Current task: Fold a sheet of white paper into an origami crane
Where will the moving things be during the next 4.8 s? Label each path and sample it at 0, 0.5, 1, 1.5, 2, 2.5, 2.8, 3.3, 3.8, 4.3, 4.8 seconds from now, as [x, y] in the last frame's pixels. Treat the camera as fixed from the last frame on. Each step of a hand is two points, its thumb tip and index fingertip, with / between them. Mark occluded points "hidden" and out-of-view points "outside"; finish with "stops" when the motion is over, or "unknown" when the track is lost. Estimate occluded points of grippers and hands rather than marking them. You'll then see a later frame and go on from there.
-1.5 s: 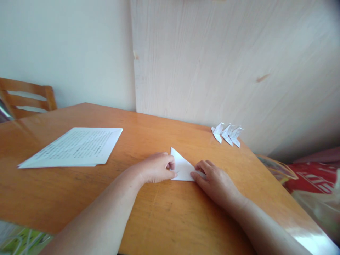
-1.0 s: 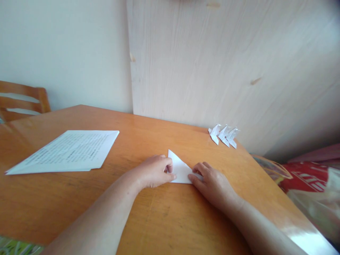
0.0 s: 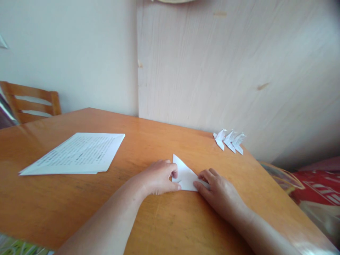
left hand: [179, 189]/[176, 180] [177, 187]/[176, 180] [176, 185]/[176, 180] [174, 181]/[176, 181] [178, 184]/[176, 180] [178, 182]/[191, 179] [178, 181]/[191, 178] [178, 181]/[190, 179] [180, 181]/[191, 179] [184, 183]/[191, 179] [178, 181]/[190, 178]
right hand: [199, 183]/[199, 182] [199, 183]/[194, 180] [198, 182]/[194, 178] [198, 182]/[194, 178] [198, 182]/[194, 177] [198, 181]/[193, 177] [198, 182]/[194, 177] [209, 171]/[205, 176] [195, 193]/[191, 179] [175, 216]/[184, 184] [180, 220]/[189, 185]

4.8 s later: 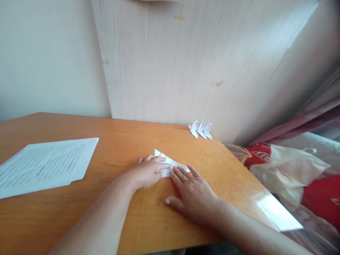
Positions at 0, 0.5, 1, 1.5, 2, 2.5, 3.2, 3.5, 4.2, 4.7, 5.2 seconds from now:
folded white paper: [169, 165] [171, 166] [172, 166] [166, 165] [162, 166] [161, 165] [160, 164] [160, 165] [163, 165] [167, 166] [169, 166]
left hand: [161, 172]/[172, 167] [160, 172]/[171, 167] [160, 172]/[171, 167] [164, 173]/[173, 168] [161, 173]/[171, 169] [158, 177]/[169, 167] [160, 177]/[169, 168] [159, 178]/[168, 166] [157, 178]/[168, 164] stops
right hand: [166, 202]/[171, 173] [183, 194]/[187, 173] [194, 185]/[194, 174] [174, 172]/[171, 172] [170, 177]/[170, 175] [165, 179]/[166, 177] [162, 179]/[164, 178] [163, 179]/[166, 178] [168, 178]/[171, 175] [180, 176]/[185, 173] [191, 175]/[195, 173]

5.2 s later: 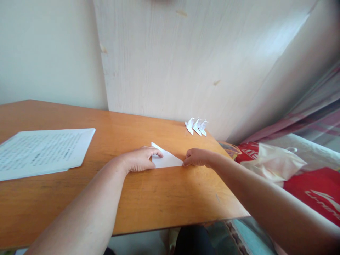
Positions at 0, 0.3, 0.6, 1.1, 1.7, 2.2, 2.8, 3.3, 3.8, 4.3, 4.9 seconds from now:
folded white paper: [165, 158] [166, 158] [166, 158] [167, 158] [165, 158] [162, 158] [164, 157] [166, 148] [168, 145] [171, 146] [169, 148]
left hand: [152, 167]/[162, 158] [153, 166]/[161, 156] [153, 166]/[160, 155] [152, 166]/[160, 155] [151, 164]/[159, 155] [159, 168]/[155, 157] [158, 167]/[157, 147] [159, 151]/[154, 137] [158, 157]/[163, 141] [165, 162]/[166, 139] [165, 159]/[170, 147]
right hand: [185, 167]/[189, 165] [188, 167]/[191, 166] [190, 166]/[191, 165] [189, 161]/[190, 160] [177, 150]/[177, 152] [173, 157]/[175, 158] [175, 156]/[174, 154] [177, 152]/[175, 150] [177, 154]/[174, 149] [177, 153]/[174, 146] [178, 152]/[175, 144]

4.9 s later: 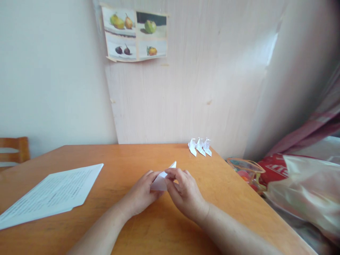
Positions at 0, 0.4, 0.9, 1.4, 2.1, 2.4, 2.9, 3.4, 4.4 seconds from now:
folded white paper: [163, 178] [162, 173] [160, 173] [164, 178] [164, 180] [168, 178] [171, 175] [173, 173] [170, 167]
left hand: [161, 191]/[166, 176] [163, 183]/[165, 172] [162, 180]/[164, 170] [165, 184]/[168, 177] [164, 181]/[169, 180] [163, 183]/[167, 186] [159, 177]/[161, 190] [158, 176]/[159, 189] [158, 176]/[156, 177]
right hand: [169, 183]/[166, 174] [185, 164]/[186, 156] [169, 173]/[170, 164] [170, 172]/[168, 173] [172, 170]/[168, 173] [174, 168]/[172, 173] [178, 166]/[176, 169] [180, 165]/[177, 165] [180, 163]/[176, 163]

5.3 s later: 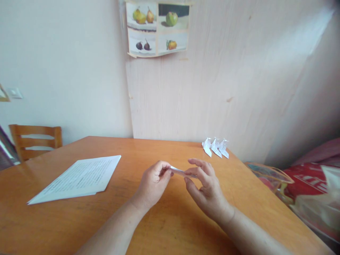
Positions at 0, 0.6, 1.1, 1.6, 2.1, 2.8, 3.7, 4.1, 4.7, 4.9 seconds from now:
folded white paper: [182, 172] [181, 173] [181, 171] [182, 170] [182, 179] [180, 179] [187, 193] [185, 187] [183, 185] [181, 184]
left hand: [172, 171]/[173, 171] [170, 168]/[171, 168] [171, 170]/[170, 166] [172, 172]/[171, 165] [171, 171]/[171, 166] [166, 168]/[166, 166] [176, 181]/[176, 171] [173, 177]/[173, 168] [173, 172]/[171, 164] [170, 170]/[168, 163]
right hand: [190, 180]/[186, 175] [191, 178]/[187, 173] [192, 179]/[187, 176] [192, 180]/[188, 179] [191, 182]/[187, 180] [201, 165]/[199, 156] [195, 167]/[193, 167] [199, 162]/[193, 165] [193, 167]/[191, 165] [203, 158]/[191, 162]

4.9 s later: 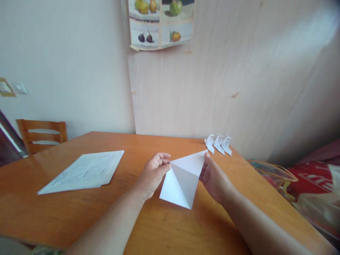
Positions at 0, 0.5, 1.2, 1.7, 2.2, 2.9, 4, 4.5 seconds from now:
folded white paper: [183, 179] [187, 179] [187, 176] [189, 173] [191, 189] [182, 188] [183, 188] [178, 192]
left hand: [172, 165]/[170, 158] [178, 167]/[177, 160] [171, 164]/[173, 162] [166, 162]/[164, 162] [164, 158]/[173, 166] [181, 174]/[176, 176] [179, 175]/[176, 176] [178, 173]/[175, 173]
right hand: [205, 154]/[193, 158] [191, 170]/[191, 170] [201, 165]/[196, 163] [210, 157]/[207, 159] [214, 164]/[211, 170] [210, 154]/[207, 150] [203, 158]/[206, 163] [199, 167]/[199, 177]

